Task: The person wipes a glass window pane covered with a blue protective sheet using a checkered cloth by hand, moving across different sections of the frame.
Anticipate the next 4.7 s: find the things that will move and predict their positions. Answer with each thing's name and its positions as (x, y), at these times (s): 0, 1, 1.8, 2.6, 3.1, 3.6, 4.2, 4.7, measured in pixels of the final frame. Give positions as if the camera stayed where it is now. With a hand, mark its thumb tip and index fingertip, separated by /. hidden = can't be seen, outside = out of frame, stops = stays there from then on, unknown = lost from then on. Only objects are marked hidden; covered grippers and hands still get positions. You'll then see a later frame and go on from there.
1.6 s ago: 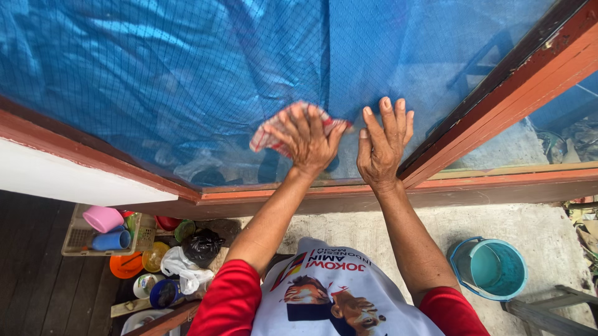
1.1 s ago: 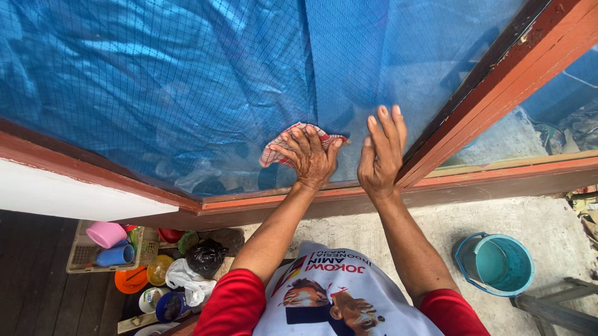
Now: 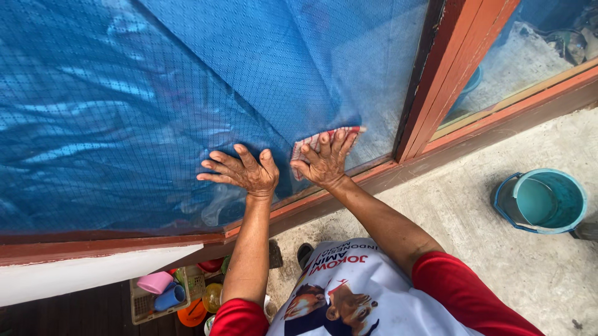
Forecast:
red and white checkered cloth: (320, 149) (326, 105) (358, 80) (367, 102) (365, 94) (365, 126) (360, 113) (353, 120)
left hand: (265, 154)/(237, 148) (264, 156)/(235, 150) (264, 153)/(234, 147) (264, 155)/(233, 150) (264, 150)/(234, 144) (271, 155)/(244, 147) (283, 150)/(262, 141) (285, 151)/(265, 141)
right hand: (290, 166)/(302, 144) (288, 131)/(304, 99) (311, 110)/(339, 72) (337, 113)/(368, 87) (342, 105)/(357, 77) (352, 125)/(366, 109) (344, 116)/(361, 96) (322, 131)/(341, 113)

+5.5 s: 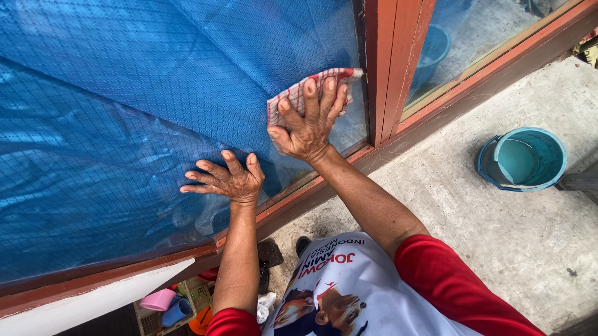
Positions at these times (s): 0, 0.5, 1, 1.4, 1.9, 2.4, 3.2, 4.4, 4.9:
red and white checkered cloth: (308, 101) (321, 125) (329, 127) (303, 101) (322, 126) (300, 80) (288, 91) hidden hidden
left hand: (252, 158)/(225, 153) (253, 158)/(227, 153) (253, 158)/(228, 152) (247, 155)/(218, 151) (259, 139)/(232, 132) (260, 130)/(235, 120) (267, 166)/(249, 157) (272, 167)/(250, 143) (276, 167)/(252, 145)
right hand: (273, 130)/(284, 103) (294, 139)/(308, 120) (302, 145)/(313, 126) (267, 132)/(268, 108) (299, 143)/(301, 126) (276, 115)/(272, 86) (266, 134)/(256, 110) unknown

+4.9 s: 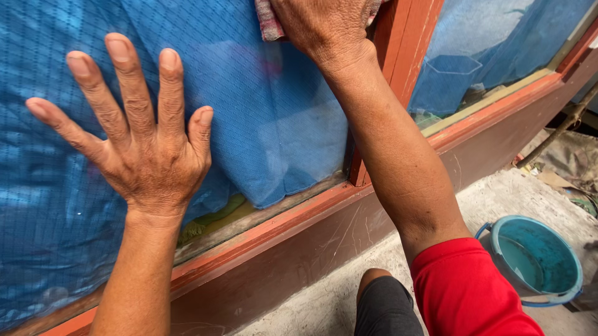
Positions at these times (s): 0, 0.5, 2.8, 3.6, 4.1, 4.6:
red and white checkered cloth: hidden (322, 50) (325, 58) (319, 150) hidden hidden
left hand: (205, 107)/(172, 54) (201, 109)/(165, 58) (195, 111)/(162, 52) (197, 100)/(162, 48) (198, 104)/(162, 46) (197, 101)/(163, 54)

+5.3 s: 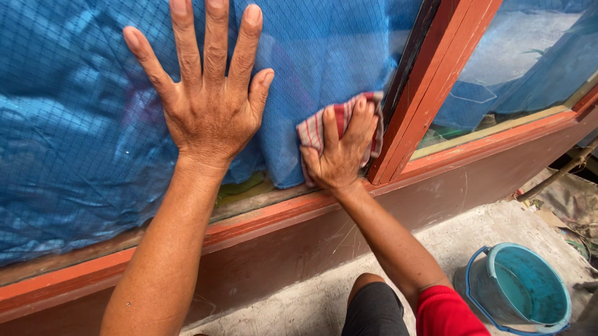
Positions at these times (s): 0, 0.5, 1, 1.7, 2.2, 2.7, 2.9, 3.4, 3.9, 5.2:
red and white checkered cloth: (341, 133) (351, 108) (364, 74) (326, 131) (322, 118) (317, 105) (315, 154) (301, 162) (350, 155) (354, 160)
left hand: (274, 64)/(255, 11) (279, 74)/(261, 21) (263, 71)/(244, 21) (261, 71)/(244, 21) (222, 85)/(203, 32) (192, 119)/(166, 86) (192, 120)/(166, 91) (187, 112)/(153, 89) (189, 120)/(160, 80) (225, 106)/(196, 79)

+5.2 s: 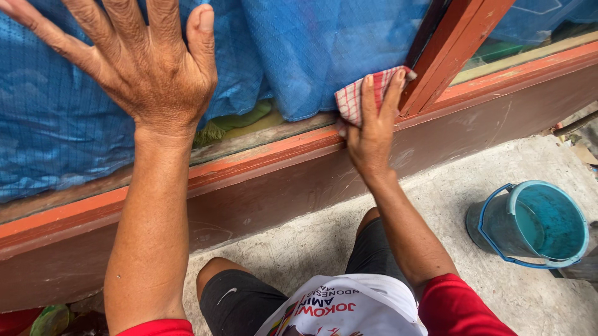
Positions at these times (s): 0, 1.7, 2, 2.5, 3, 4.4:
red and white checkered cloth: (372, 97) (349, 14) (315, 109) (320, 67) (327, 2) outside
left hand: (201, 10)/outside (199, 29)/outside (198, 35)/outside (206, 32)/outside (207, 25)/outside (159, 77)/(118, 24)
right hand: (342, 111)/(367, 79) (297, 39)/outside (275, 140)/(286, 99) unknown

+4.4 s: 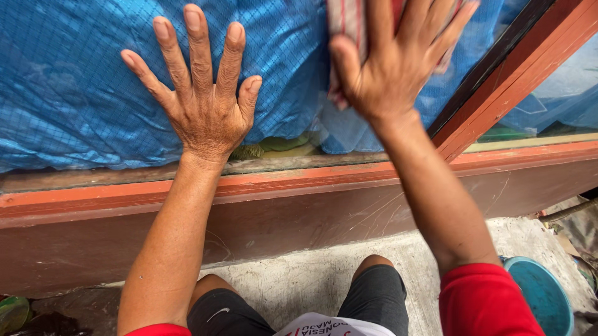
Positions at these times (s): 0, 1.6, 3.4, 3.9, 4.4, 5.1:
red and white checkered cloth: (392, 39) (381, 62) (347, 131) (368, 87) (398, 23) (342, 109)
left hand: (254, 77)/(237, 31) (268, 73)/(249, 30) (264, 71)/(243, 17) (266, 82)/(251, 29) (267, 81)/(251, 29) (267, 87)/(254, 40)
right hand: (334, 59)/outside (324, 69)/(363, 11) (300, 152)/(318, 116) unknown

